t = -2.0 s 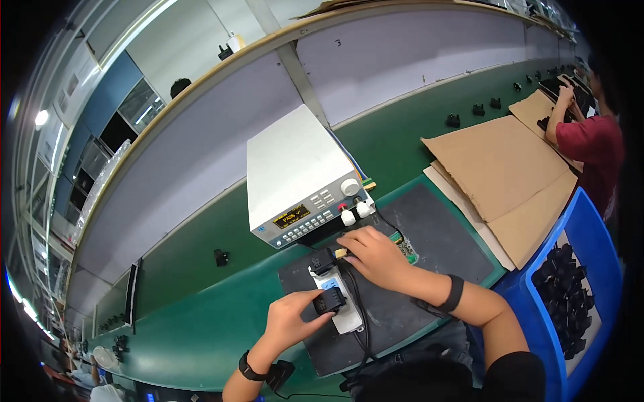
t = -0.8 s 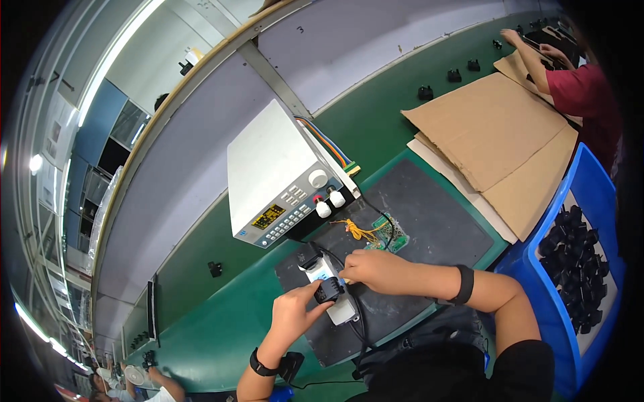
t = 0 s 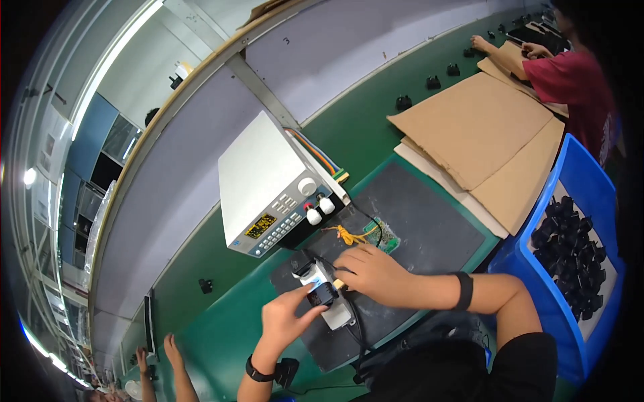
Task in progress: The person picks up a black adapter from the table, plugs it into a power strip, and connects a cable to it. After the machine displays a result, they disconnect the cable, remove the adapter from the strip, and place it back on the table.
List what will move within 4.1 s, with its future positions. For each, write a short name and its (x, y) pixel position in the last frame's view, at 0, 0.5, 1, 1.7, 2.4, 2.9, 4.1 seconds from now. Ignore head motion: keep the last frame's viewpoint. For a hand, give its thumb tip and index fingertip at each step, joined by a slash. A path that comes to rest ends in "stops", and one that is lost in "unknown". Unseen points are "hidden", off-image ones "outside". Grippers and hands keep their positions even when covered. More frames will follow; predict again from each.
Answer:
black power adapter: (302, 263) (287, 266) hidden hidden (196, 270) stops
black power adapter: (404, 103) (404, 103) (404, 103) (381, 117) (272, 264) (276, 272) (301, 261)
black test cable with yellow plug: (339, 284) (335, 286) (335, 286) hidden hidden (339, 286) (320, 251)
left hand: (319, 305)/(307, 285) (299, 274)/(282, 259) (237, 263)/(227, 259) (294, 311)/(286, 288) (310, 296)/(293, 274) (297, 276)/(287, 258) (302, 279)/(293, 258)
right hand: (351, 287)/(343, 275) (375, 317)/(374, 286) (370, 167)/(371, 163) (383, 118)/(382, 115) (305, 263)/(298, 267) (347, 292)/(340, 280) (328, 256)/(321, 252)

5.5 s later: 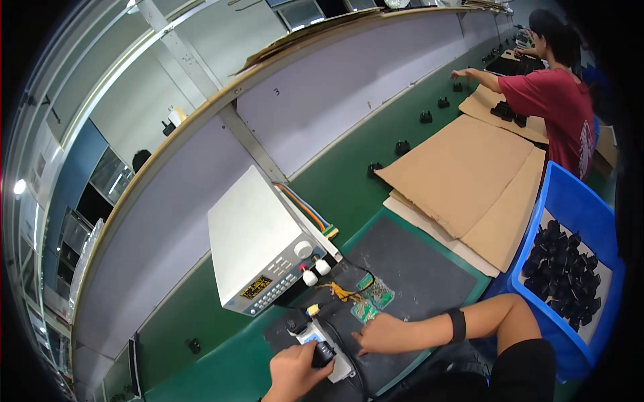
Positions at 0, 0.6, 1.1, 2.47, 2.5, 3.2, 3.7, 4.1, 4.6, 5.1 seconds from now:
black power adapter: (322, 354) (228, 317) (221, 330) stops
black power adapter: (297, 322) (297, 322) (297, 322) (297, 322) (297, 322) (297, 322) (297, 322) (289, 325) (236, 316) (227, 322)
black power adapter: (375, 170) (366, 177) (363, 158) (317, 350) stops
black power adapter: (402, 148) (402, 148) (402, 148) (402, 148) (402, 148) (402, 148) (402, 148) (402, 148) (402, 148) (353, 194)
black test cable with yellow plug: (313, 310) (313, 310) (313, 310) (312, 310) (312, 310) (340, 340) stops
left hand: (328, 362)/(313, 348) (239, 324)/(224, 312) (248, 347)/(227, 319) (323, 365)/(311, 340) (323, 366)/(311, 341) (328, 365)/(314, 343) (304, 343)/(291, 322) (297, 335)/(283, 318) (244, 324)/(230, 319) (241, 332)/(222, 324)
right hand: (362, 356)/(358, 335) (366, 176)/(365, 156) (359, 160)/(358, 160) (316, 313)/(316, 306) (316, 314)/(316, 306) (347, 343)/(344, 336) (364, 346)/(365, 335) (377, 353)/(373, 333) (368, 213)/(377, 220) (356, 200)/(354, 186)

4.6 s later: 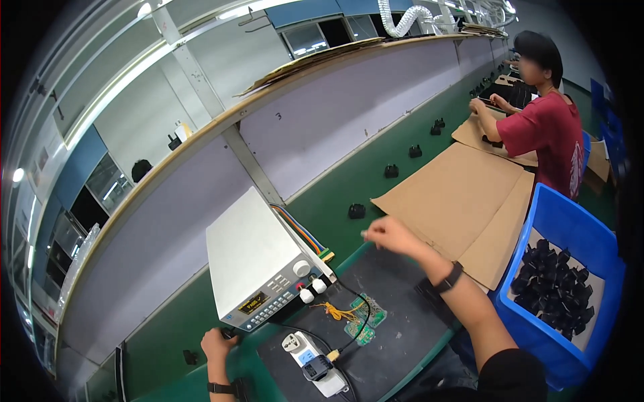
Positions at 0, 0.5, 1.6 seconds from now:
black power adapter: (228, 333) (219, 339) (216, 347)
black power adapter: (356, 211) (348, 218) (282, 345)
left hand: (236, 341)/(222, 336) (232, 349)/(214, 340) (295, 350)/(282, 332)
right hand: (362, 237)/(371, 244) (350, 225)/(348, 211) (342, 361)/(334, 353)

